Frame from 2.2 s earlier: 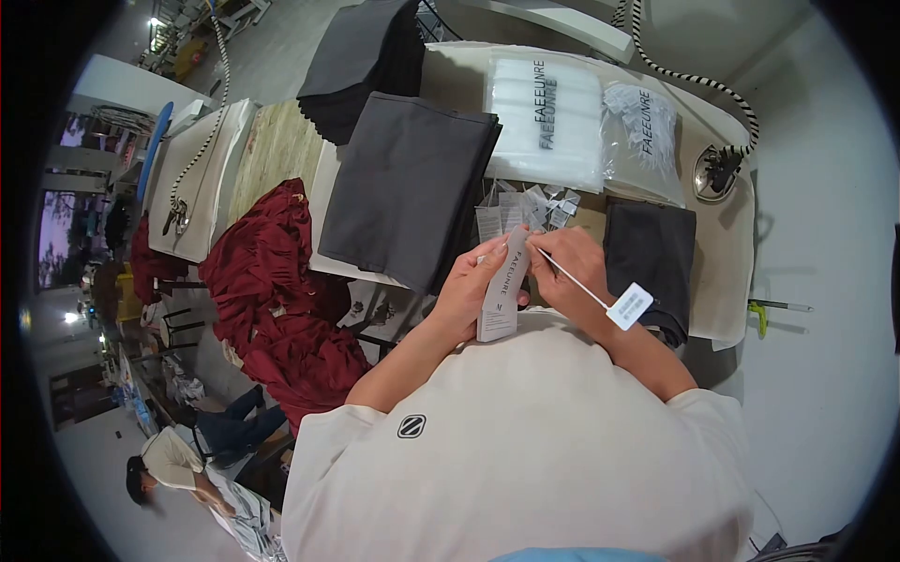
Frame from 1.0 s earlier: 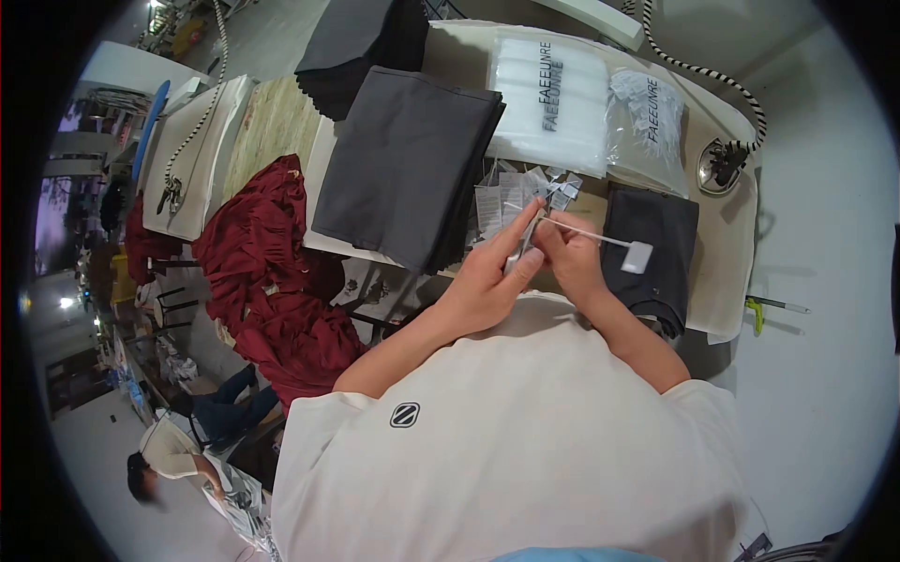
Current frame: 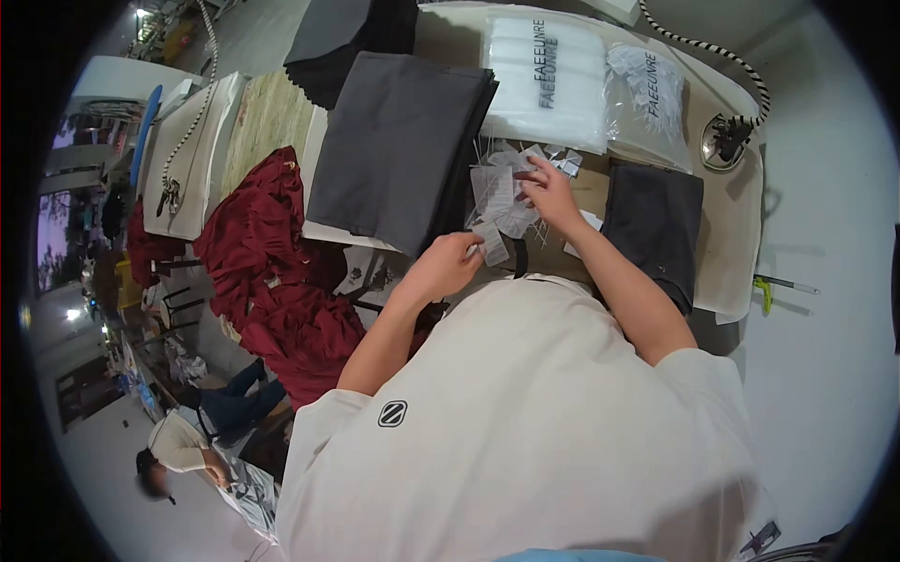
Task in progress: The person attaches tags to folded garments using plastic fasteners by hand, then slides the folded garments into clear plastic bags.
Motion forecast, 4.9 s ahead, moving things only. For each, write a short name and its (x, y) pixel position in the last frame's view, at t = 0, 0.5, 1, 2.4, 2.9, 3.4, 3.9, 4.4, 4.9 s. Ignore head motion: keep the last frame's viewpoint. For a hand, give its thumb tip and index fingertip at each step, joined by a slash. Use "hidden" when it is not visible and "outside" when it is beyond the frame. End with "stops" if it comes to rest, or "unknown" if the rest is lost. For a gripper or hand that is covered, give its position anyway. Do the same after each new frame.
stack of grey paper hang tags: (489, 244) (470, 272) (553, 271) (592, 181) stops
hang tag with white fastener: hidden hidden hidden (558, 180) (565, 179) (726, 250) (708, 261) (691, 223) (674, 244)
left hand: (482, 255)/(481, 237) (485, 224)/(498, 226) (567, 206)/(573, 215) (501, 258)/(499, 248) (522, 239)/(519, 232) (590, 247)/(590, 241) (667, 243)/(661, 242) (660, 235)/(658, 235) (643, 251)/(636, 244)
right hand: (522, 182)/(524, 166) (613, 243)/(619, 238) (571, 290)/(579, 245) (534, 204)/(541, 205) (553, 200)/(556, 204) (704, 235)/(700, 233) (695, 247)/(691, 245) (674, 253)/(669, 255) (686, 257)/(685, 263)

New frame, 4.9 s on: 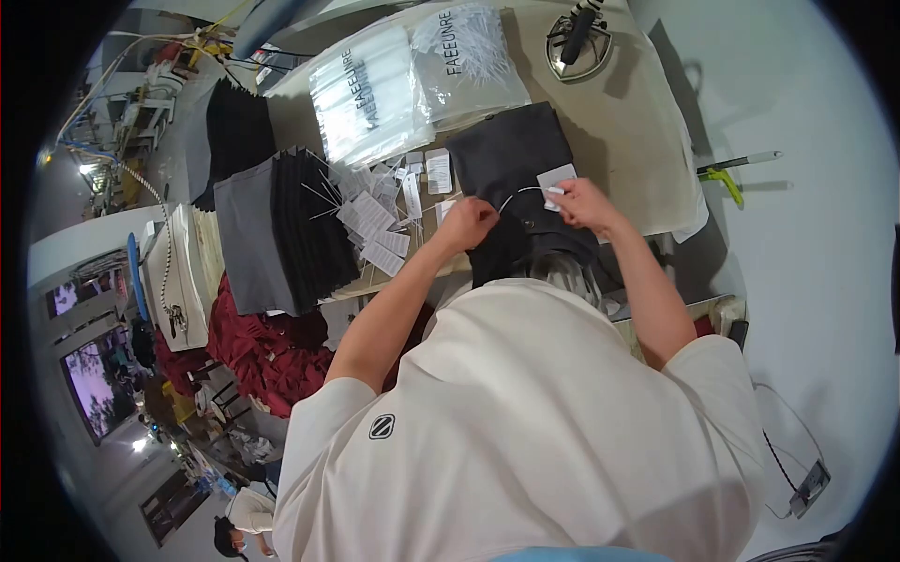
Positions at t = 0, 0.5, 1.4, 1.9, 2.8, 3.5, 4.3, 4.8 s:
hang tag with white fastener: (557, 184) (542, 186) (548, 181) (548, 181) (345, 238) (249, 251) (264, 254) (457, 184)
folded dark grey garment: (516, 176) (516, 176) (516, 176) (521, 181) (346, 200) (271, 230) (281, 241) (459, 158)
left hand: (498, 216)/(491, 212) (511, 202)/(515, 211) (518, 212)/(519, 220) (468, 148)/(465, 136) (260, 237)/(267, 216) (221, 235)/(222, 227) (269, 307)/(262, 282) (444, 238)/(424, 193)
right hand: (549, 198)/(554, 205) (525, 214)/(526, 221) (523, 210)/(543, 212) (530, 116)/(524, 97) (365, 155)/(351, 156) (254, 208)/(262, 197) (284, 257)/(280, 219) (453, 228)/(452, 209)

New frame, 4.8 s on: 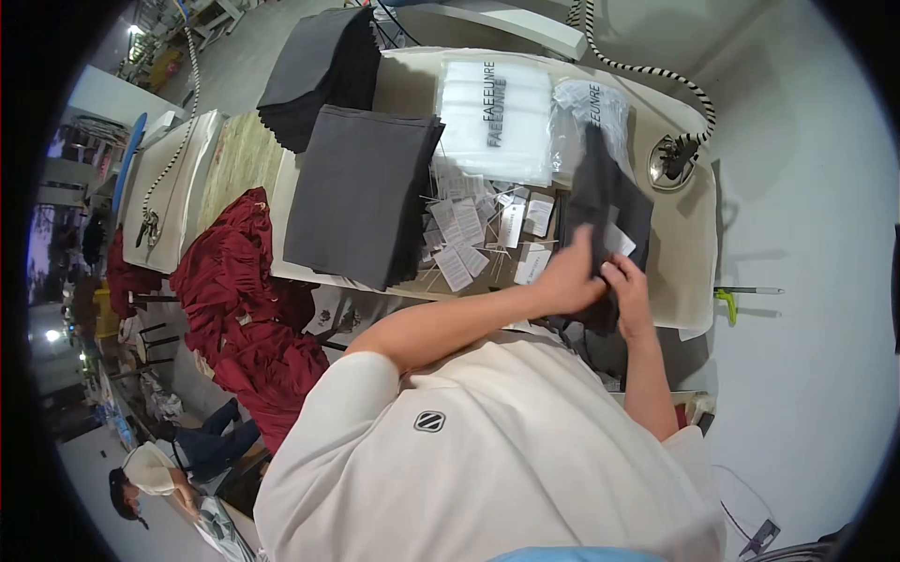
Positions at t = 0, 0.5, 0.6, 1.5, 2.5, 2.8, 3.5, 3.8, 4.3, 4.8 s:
hang tag with white fastener: (619, 240) (665, 270) hidden hidden hidden hidden (497, 179) (419, 255) (425, 202) (372, 198)
folded dark grey garment: (602, 218) (649, 240) (646, 245) (646, 235) (555, 166) (519, 81) (438, 147) (366, 257) (382, 211) (343, 197)
clear plastic bag with logo: (495, 119) (495, 119) (495, 119) (496, 117) (494, 110) outside (348, 177) (342, 148) (327, 158) (304, 177)
left hand: (593, 277)/(578, 233) (619, 329)/(654, 306) (622, 341)/(650, 331) (502, 119)/(502, 118) (511, 184)/(534, 161) (414, 48)/(458, 13) (337, 244)/(335, 227) (319, 211)/(318, 174) (309, 230)/(297, 203) (336, 221)/(323, 196)
right hand: (605, 273)/(605, 257) (656, 273)/(650, 273) (632, 275)/(641, 275) (644, 262)/(646, 253) (574, 136)/(569, 154) (532, 3)/(547, 27) (503, 213)/(502, 193) (455, 272)/(438, 258) (442, 230)/(439, 212) (398, 218)/(397, 205)

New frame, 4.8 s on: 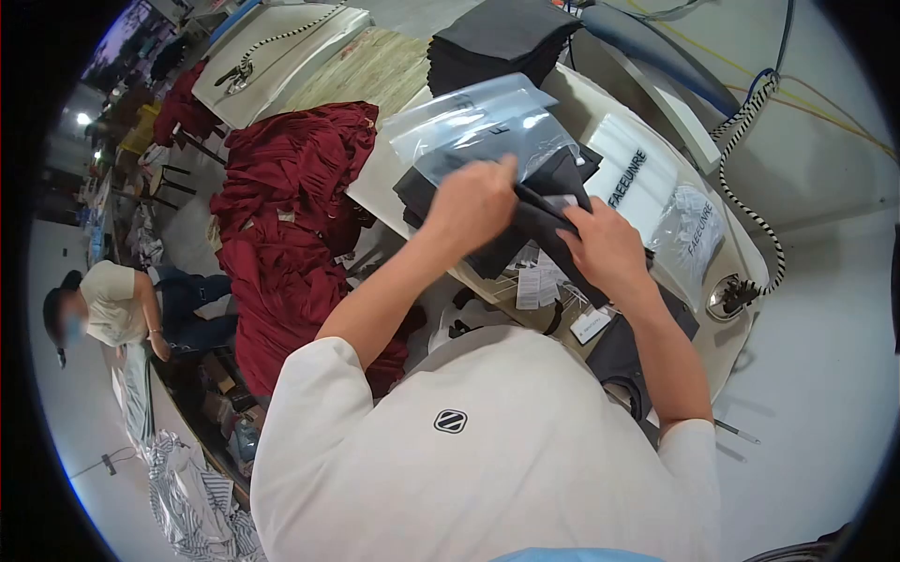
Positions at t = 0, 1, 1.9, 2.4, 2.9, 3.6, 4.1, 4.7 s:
hang tag with white fastener: (560, 204) hidden (512, 157) (515, 150) (530, 146) (507, 185) (432, 130) (362, 88)
folded dark grey garment: (527, 183) (485, 158) (488, 164) (496, 158) (499, 155) (478, 198) (370, 125) (358, 98)
clear plastic bag with logo: (481, 133) (480, 145) (490, 168) (498, 160) (502, 158) (481, 202) (370, 125) (358, 98)
heap of dark red garments: (288, 225) (288, 225) (288, 225) (288, 225) (288, 225) (288, 225) (288, 225) (282, 206)
left hand: (509, 198)/(514, 169) (568, 197)/(571, 156) (586, 203)/(591, 179) (606, 204)/(605, 202) (615, 193)/(613, 190) (443, 258)/(449, 251) (322, 131)/(319, 116) (341, 159)/(337, 156)
right hand: (565, 233)/(570, 222) (556, 236)/(555, 208) (603, 195)/(594, 189) (611, 198)/(605, 208) (539, 257)/(541, 258) (485, 301)/(484, 302) (479, 278)/(472, 275) (548, 302)/(544, 303)

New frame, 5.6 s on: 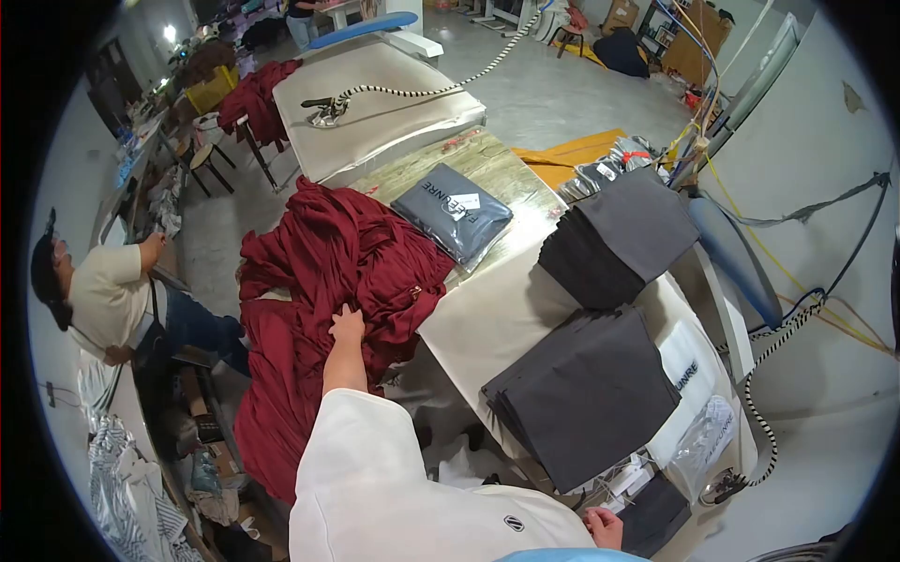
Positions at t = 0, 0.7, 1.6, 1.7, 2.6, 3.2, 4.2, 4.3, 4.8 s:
heap of dark red garments: (335, 302) (563, 503) stops
hang tag with white fastener: hidden hidden (644, 488) (644, 488) (631, 494) (672, 509) outside outside (675, 561)
left hand: (358, 325)/(357, 311) (519, 360)/(530, 342) (609, 400)/(620, 374) (608, 399)/(619, 373) (608, 410)/(615, 379) (610, 411)/(617, 384) (634, 530)/(642, 524) (637, 546)/(647, 540) (652, 538)/(648, 532)
right hand: (590, 513)/(586, 511) (607, 504)/(600, 503) (643, 530)/(639, 527) (642, 524)/(637, 522) (626, 504)/(628, 502) (651, 524)/(651, 522) outside/(658, 560) outside (663, 549)/(658, 545)

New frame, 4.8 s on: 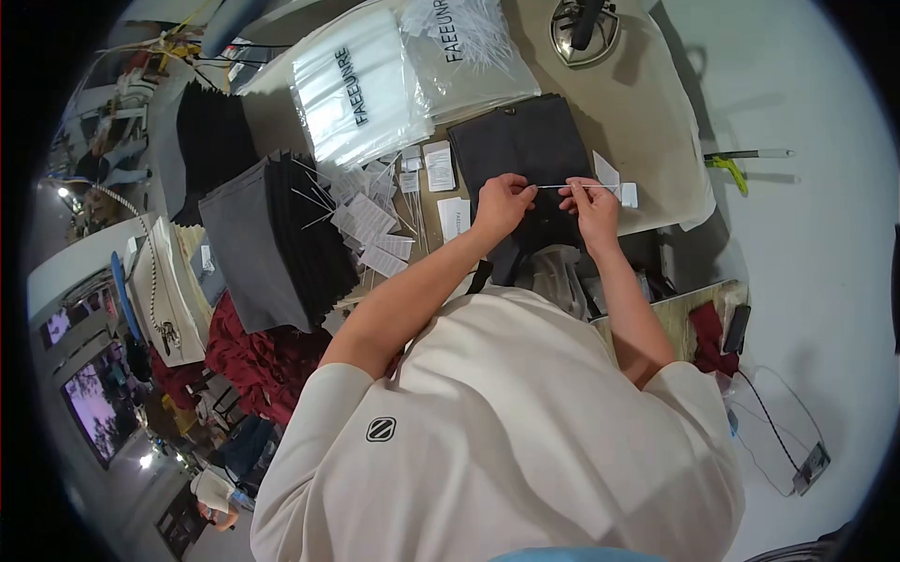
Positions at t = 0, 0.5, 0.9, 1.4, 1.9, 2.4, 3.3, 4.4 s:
hang tag with white fastener: (609, 178) (598, 185) (588, 176) (575, 183) (561, 177) (547, 174) (543, 172) (556, 180)
left hand: (534, 190)/(528, 187) (538, 186)/(534, 191) (516, 190)/(517, 189) (491, 193)/(485, 189) (501, 184)/(503, 197) (518, 168)/(516, 169) (528, 173)/(526, 168) (475, 161)/(473, 159)
right hand: (574, 182)/(566, 182) (559, 175)/(554, 180) (570, 214)/(579, 217) (565, 196)/(568, 203) (551, 188)/(553, 199) (548, 170)/(545, 176) (546, 164)/(544, 171) (555, 114)/(550, 95)

